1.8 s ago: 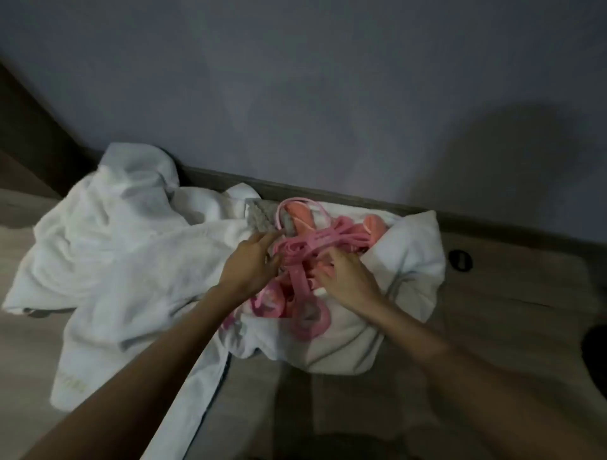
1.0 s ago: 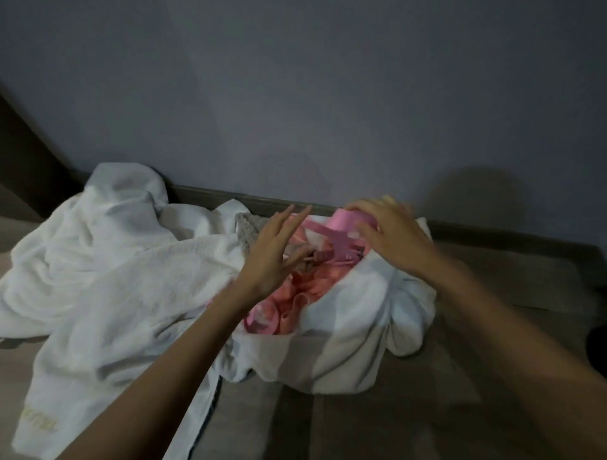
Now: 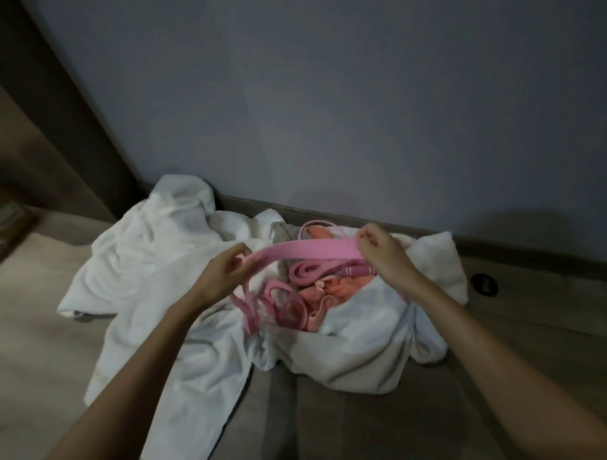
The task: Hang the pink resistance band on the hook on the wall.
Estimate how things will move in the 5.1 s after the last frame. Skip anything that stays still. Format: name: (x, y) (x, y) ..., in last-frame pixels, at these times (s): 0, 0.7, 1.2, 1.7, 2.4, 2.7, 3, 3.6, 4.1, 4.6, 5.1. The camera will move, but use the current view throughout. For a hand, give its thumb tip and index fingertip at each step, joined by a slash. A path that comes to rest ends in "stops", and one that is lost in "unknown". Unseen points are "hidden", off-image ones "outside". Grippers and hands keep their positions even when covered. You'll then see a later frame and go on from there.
pink heart-handled resistance band: (308, 249) (307, 216) hidden hidden hidden hidden hidden hidden hidden hidden hidden
left hand: (264, 256)/(254, 269) (309, 147)/(309, 163) unknown
right hand: (356, 240)/(354, 245) (315, 194)/(304, 167) unknown

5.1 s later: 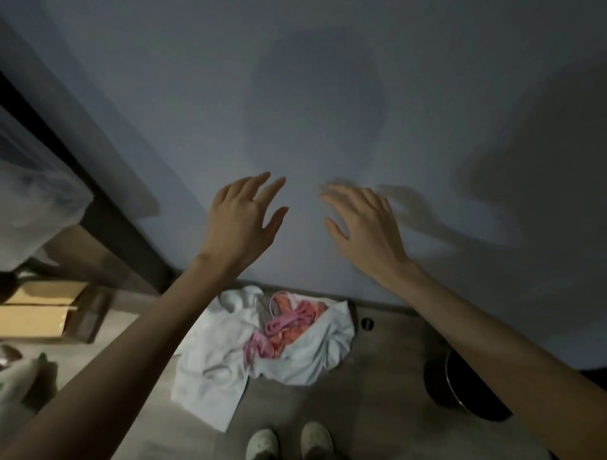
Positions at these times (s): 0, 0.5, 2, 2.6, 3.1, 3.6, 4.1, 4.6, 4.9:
pink heart-handled resistance band: (258, 347) (258, 347) (254, 317) (328, 190) hidden hidden hidden hidden hidden
left hand: (285, 206)/(280, 175) (250, 312)/(246, 295) (233, 319)/(236, 313) (274, 81)/(273, 84) unknown
right hand: (329, 218)/(324, 195) (281, 315)/(278, 302) (259, 292)/(257, 288) (312, 129)/(339, 85) unknown

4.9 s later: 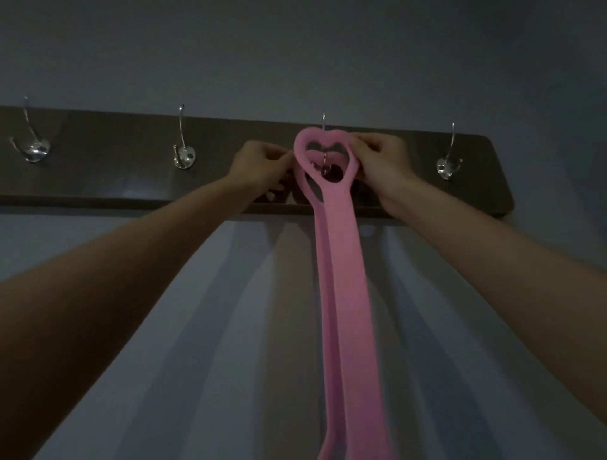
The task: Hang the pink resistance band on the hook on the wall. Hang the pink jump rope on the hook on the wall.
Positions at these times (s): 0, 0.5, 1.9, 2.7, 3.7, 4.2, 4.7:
pink heart-handled resistance band: (328, 304) (310, 273) (327, 319) stops
pink heart-handled resistance band: (354, 304) (399, 322) (339, 292) (314, 309) hidden hidden hidden
left hand: (298, 154)/(297, 163) (307, 119)/(305, 128) (307, 155)/(310, 169) (283, 186)/(268, 185) unknown
right hand: (346, 141)/(340, 140) (378, 164)/(373, 163) (346, 152)/(346, 147) (343, 186)/(347, 171) unknown

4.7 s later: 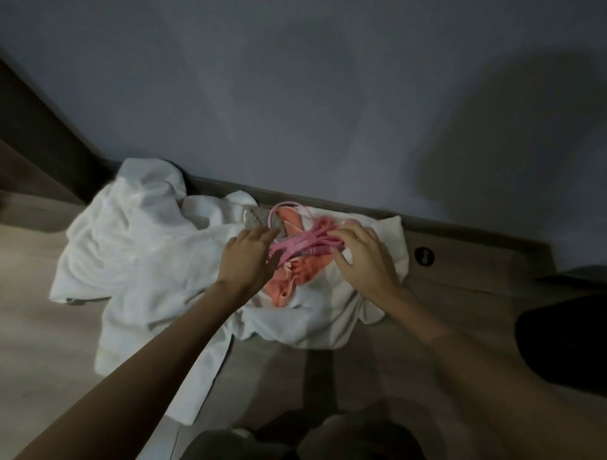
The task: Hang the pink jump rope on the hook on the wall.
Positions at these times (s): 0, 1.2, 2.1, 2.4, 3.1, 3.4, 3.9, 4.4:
folded pink loop band with label: (303, 241) (274, 243) (267, 251) (275, 245) hidden hidden hidden hidden
pink jump rope: (319, 250) (319, 250) (322, 238) (320, 226) hidden hidden hidden hidden
left hand: (282, 250)/(278, 227) (260, 225)/(258, 222) (264, 212)/(259, 199) (276, 207)/(268, 199) unknown
right hand: (336, 248)/(331, 235) (273, 257)/(286, 234) (320, 240)/(327, 233) (314, 227)/(321, 222) unknown

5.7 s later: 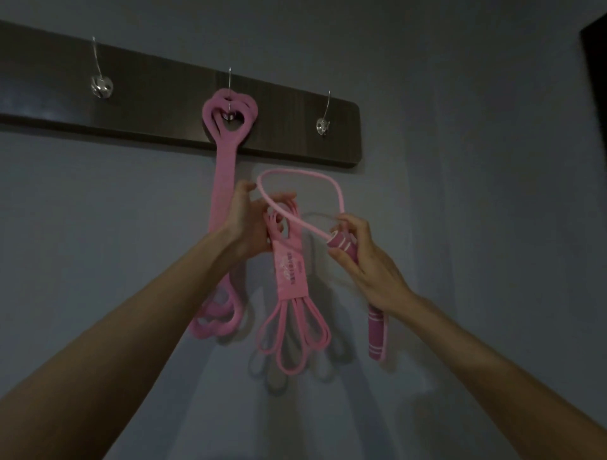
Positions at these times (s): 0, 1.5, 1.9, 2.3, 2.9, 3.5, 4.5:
folded pink loop band with label: (290, 273) (278, 158) (287, 151) (279, 179) (271, 236) (292, 233) (326, 162)
pink jump rope: (349, 251) (355, 171) (364, 180) (356, 206) (326, 226) (340, 233) (340, 233)
left hand: (260, 184)/(294, 200) (300, 85)/(305, 107) (312, 89)/(308, 107) (314, 131)/(293, 129) (276, 169)/(286, 165) (303, 162)/(298, 156) (329, 188)/(326, 187)
right hand: (331, 248)/(339, 218) (348, 138)/(365, 112) (351, 140)/(349, 146) (340, 179)/(347, 160) (309, 221)/(324, 203) (304, 188)/(303, 197) (335, 130)/(332, 130)

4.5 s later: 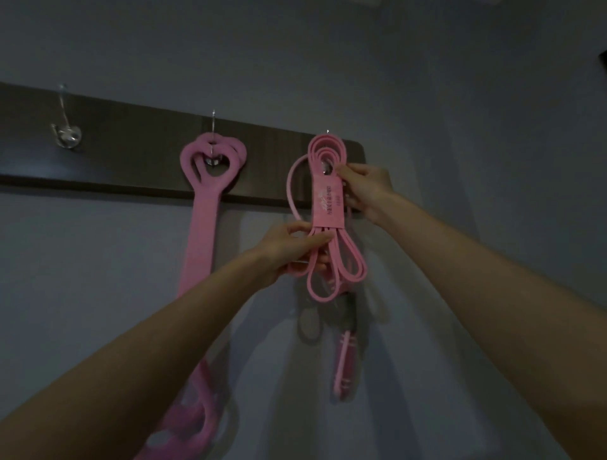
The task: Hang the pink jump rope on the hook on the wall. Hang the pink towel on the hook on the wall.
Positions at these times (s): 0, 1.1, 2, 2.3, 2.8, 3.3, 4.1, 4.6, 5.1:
folded pink loop band with label: (328, 207) (328, 217) (330, 219) (329, 220) (329, 220) (329, 220) (329, 220) (329, 220) hidden
pink jump rope: (342, 286) (342, 286) (342, 286) (342, 286) (355, 303) (319, 316) (332, 318) (332, 318) hidden
left hand: (332, 237)/(329, 236) (332, 244)/(327, 253) (301, 287)/(283, 273) (284, 298)/(268, 282) (324, 267)/(306, 256) (317, 272)/(303, 274) (286, 355)/(270, 317) unknown
right hand: (336, 168)/(333, 170) (340, 182)/(342, 164) (348, 267)/(342, 243) (367, 326)/(378, 302) (353, 305)/(364, 294) (313, 329)/(328, 327) (357, 405)/(348, 358) unknown

